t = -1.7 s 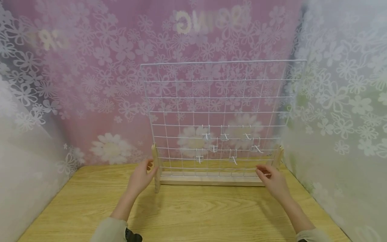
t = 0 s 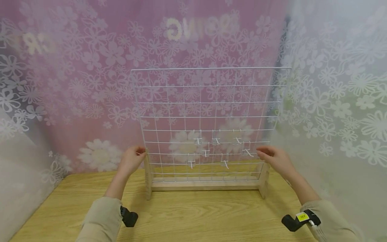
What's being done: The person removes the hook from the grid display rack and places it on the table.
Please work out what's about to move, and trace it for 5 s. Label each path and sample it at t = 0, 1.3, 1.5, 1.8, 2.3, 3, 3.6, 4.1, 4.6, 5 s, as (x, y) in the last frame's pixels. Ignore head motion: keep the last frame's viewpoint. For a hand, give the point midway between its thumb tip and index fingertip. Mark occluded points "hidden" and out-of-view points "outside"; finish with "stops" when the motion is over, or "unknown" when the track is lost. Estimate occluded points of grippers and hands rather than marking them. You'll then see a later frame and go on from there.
white metal hook: (247, 152) (246, 152) (247, 152) (247, 153) (246, 152) (247, 150) (247, 153) (243, 159) (236, 170) (226, 177)
right hand: (260, 150) (250, 149) (250, 148) (249, 149) (249, 149) (251, 149) (252, 157) (250, 162) (242, 173) (233, 181)

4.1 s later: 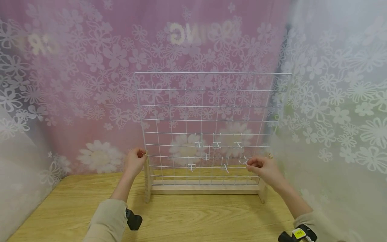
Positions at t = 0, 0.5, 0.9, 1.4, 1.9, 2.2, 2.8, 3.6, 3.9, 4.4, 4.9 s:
white metal hook: (244, 163) (236, 173) (227, 181) (213, 192) (203, 196) (198, 200) (191, 205) (185, 215) (182, 218) (179, 220) (179, 220)
right hand: (250, 166) (242, 176) (233, 184) (221, 193) (211, 198) (206, 201) (199, 206) (194, 215) (190, 218) (187, 220) (187, 220)

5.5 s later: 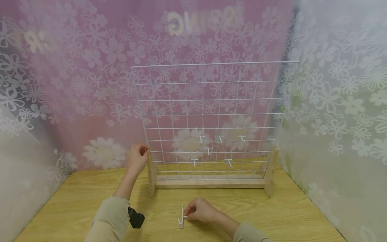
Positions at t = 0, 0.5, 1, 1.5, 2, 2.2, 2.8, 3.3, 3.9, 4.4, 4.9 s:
right hand: (191, 217) (195, 214) (204, 210) (214, 205) (224, 199) (227, 197) (230, 189) (232, 180) (233, 170) (235, 161) (231, 160)

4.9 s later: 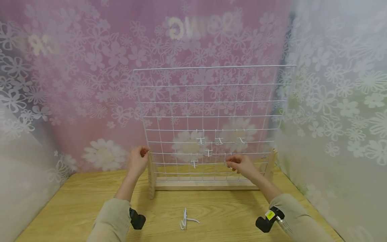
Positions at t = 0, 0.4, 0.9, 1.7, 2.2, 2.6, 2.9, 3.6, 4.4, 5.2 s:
white metal hook: (227, 161) (226, 161) (229, 161) (224, 179) (217, 189) (212, 197) (209, 203) (207, 212) (208, 215) (207, 215)
right hand: (230, 162) (230, 161) (233, 162) (229, 183) (225, 191) (221, 198) (217, 206) (215, 213) stops

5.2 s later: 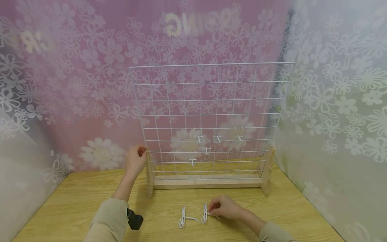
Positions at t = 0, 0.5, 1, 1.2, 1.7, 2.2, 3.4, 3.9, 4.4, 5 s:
right hand: (213, 212) (217, 204) (219, 193) (219, 188) (218, 178) (217, 168) (210, 150) (207, 149) (209, 148) (213, 154)

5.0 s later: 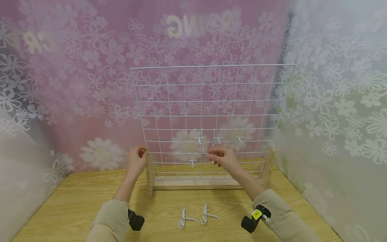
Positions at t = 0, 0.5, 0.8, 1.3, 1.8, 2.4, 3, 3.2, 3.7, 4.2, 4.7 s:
white metal hook: (209, 154) (213, 155) (215, 156) (217, 160) (222, 170) (226, 179) (227, 187) (228, 191) (228, 198) (226, 206) (226, 211)
right hand: (213, 155) (219, 160) (221, 161) (223, 165) (229, 173) (233, 180) (236, 188) (237, 191) (237, 199) (234, 207) (234, 211)

